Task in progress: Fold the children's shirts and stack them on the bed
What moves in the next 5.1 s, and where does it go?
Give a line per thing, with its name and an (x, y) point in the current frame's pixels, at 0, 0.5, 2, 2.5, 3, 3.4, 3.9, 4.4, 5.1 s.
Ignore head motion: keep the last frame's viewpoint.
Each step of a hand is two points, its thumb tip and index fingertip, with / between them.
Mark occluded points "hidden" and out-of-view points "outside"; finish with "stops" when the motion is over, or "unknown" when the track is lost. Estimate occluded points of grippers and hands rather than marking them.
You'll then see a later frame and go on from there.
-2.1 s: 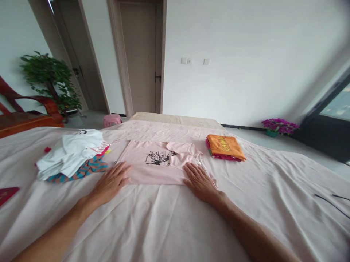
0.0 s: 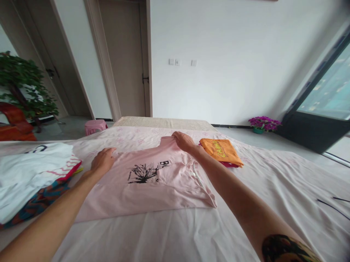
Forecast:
pink children's shirt: (149, 178) (147, 183) (139, 188) (140, 188) (140, 189) (148, 189) (144, 191) stops
right hand: (177, 138)/(173, 137) (177, 154)/(171, 155) (190, 205)/(180, 198) (196, 202)/(182, 201) (192, 200)/(186, 201) (203, 179)/(196, 177) (198, 162)/(192, 157) (196, 157)/(192, 157) (169, 191)/(167, 190)

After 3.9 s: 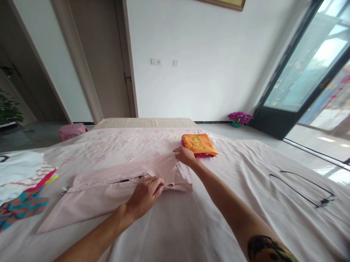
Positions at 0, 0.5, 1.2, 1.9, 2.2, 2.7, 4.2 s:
left hand: (162, 187)/(163, 189) (166, 192)/(166, 193) (100, 183)/(106, 179) (77, 187)/(77, 190) (112, 183)/(117, 173) (135, 186)/(144, 183) (149, 186)/(150, 184)
right hand: (178, 155)/(174, 152) (176, 151)/(173, 152) (149, 183)/(148, 183) (153, 183)/(146, 184) (153, 188)/(146, 179) (183, 174)/(178, 174) (176, 172)/(172, 172)

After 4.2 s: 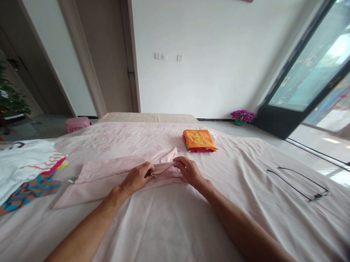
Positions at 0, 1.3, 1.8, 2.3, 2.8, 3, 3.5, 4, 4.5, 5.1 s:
pink children's shirt: (126, 176) (126, 178) (126, 178) (126, 178) (126, 178) (126, 177) (125, 177) (126, 177) (136, 173) (131, 173)
left hand: (152, 175)/(152, 173) (161, 183)/(164, 178) (164, 184)/(164, 181) (164, 185)/(167, 183) (161, 175)/(165, 169) (164, 181)/(168, 169) (162, 180)/(169, 172) (150, 167)/(151, 159) (125, 168)/(124, 158) (88, 172)/(80, 168)
right hand: (177, 162)/(173, 162) (186, 171)/(183, 170) (184, 173)/(185, 173) (180, 167)/(182, 168) (181, 165)/(183, 166) (184, 167)/(185, 165) (168, 164)/(168, 154) (160, 159)/(163, 150) (167, 159)/(172, 151) (168, 159)/(172, 151)

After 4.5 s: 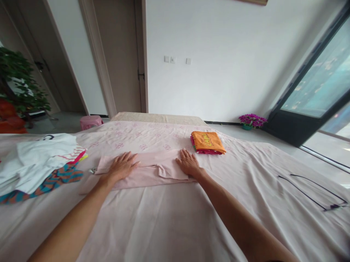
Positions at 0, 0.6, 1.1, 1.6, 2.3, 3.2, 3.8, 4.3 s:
pink children's shirt: (147, 170) (143, 169) (144, 170) (157, 167) (168, 168) (163, 167) stops
left hand: (137, 164)/(136, 155) (105, 165)/(98, 162) (107, 167)/(101, 168) (143, 154)/(139, 152) (168, 153)/(164, 153) (138, 180)/(146, 161) (143, 184)/(155, 173) (156, 159)/(156, 154)
right hand: (177, 159)/(181, 151) (177, 158)/(180, 151) (179, 158)/(180, 152) (180, 159)/(181, 151) (180, 159)/(181, 151) (170, 160)/(173, 158) (175, 160)/(171, 155) (158, 166)/(159, 155)

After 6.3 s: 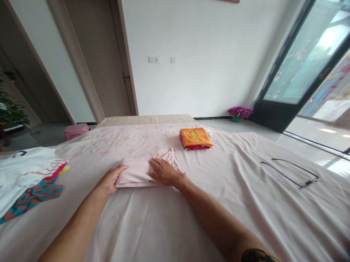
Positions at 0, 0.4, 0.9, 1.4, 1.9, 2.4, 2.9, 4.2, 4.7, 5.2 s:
pink children's shirt: (147, 171) (150, 171) (156, 171) (158, 167) (160, 169) (157, 174) (161, 171) (150, 170) (150, 169) (152, 166)
right hand: (150, 173)/(150, 160) (155, 152)/(149, 154) (158, 148)/(149, 156) (166, 150)/(155, 156) (168, 156)/(167, 152) (160, 164)/(161, 155) (169, 159)/(171, 156) (169, 198)/(163, 192) (162, 179)/(161, 180) (163, 175)/(164, 175)

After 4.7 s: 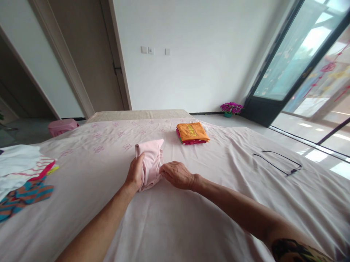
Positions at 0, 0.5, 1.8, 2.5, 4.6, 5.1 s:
pink children's shirt: (150, 164) (152, 161) (155, 167) (156, 163) (190, 128) (188, 129)
left hand: (145, 153)/(148, 155) (163, 164)/(166, 155) unknown
right hand: (162, 174)/(161, 175) (163, 170)/(164, 170) (165, 169)/(164, 155) (167, 172)/(165, 159) (197, 129)/(194, 125) (192, 118)/(194, 113)

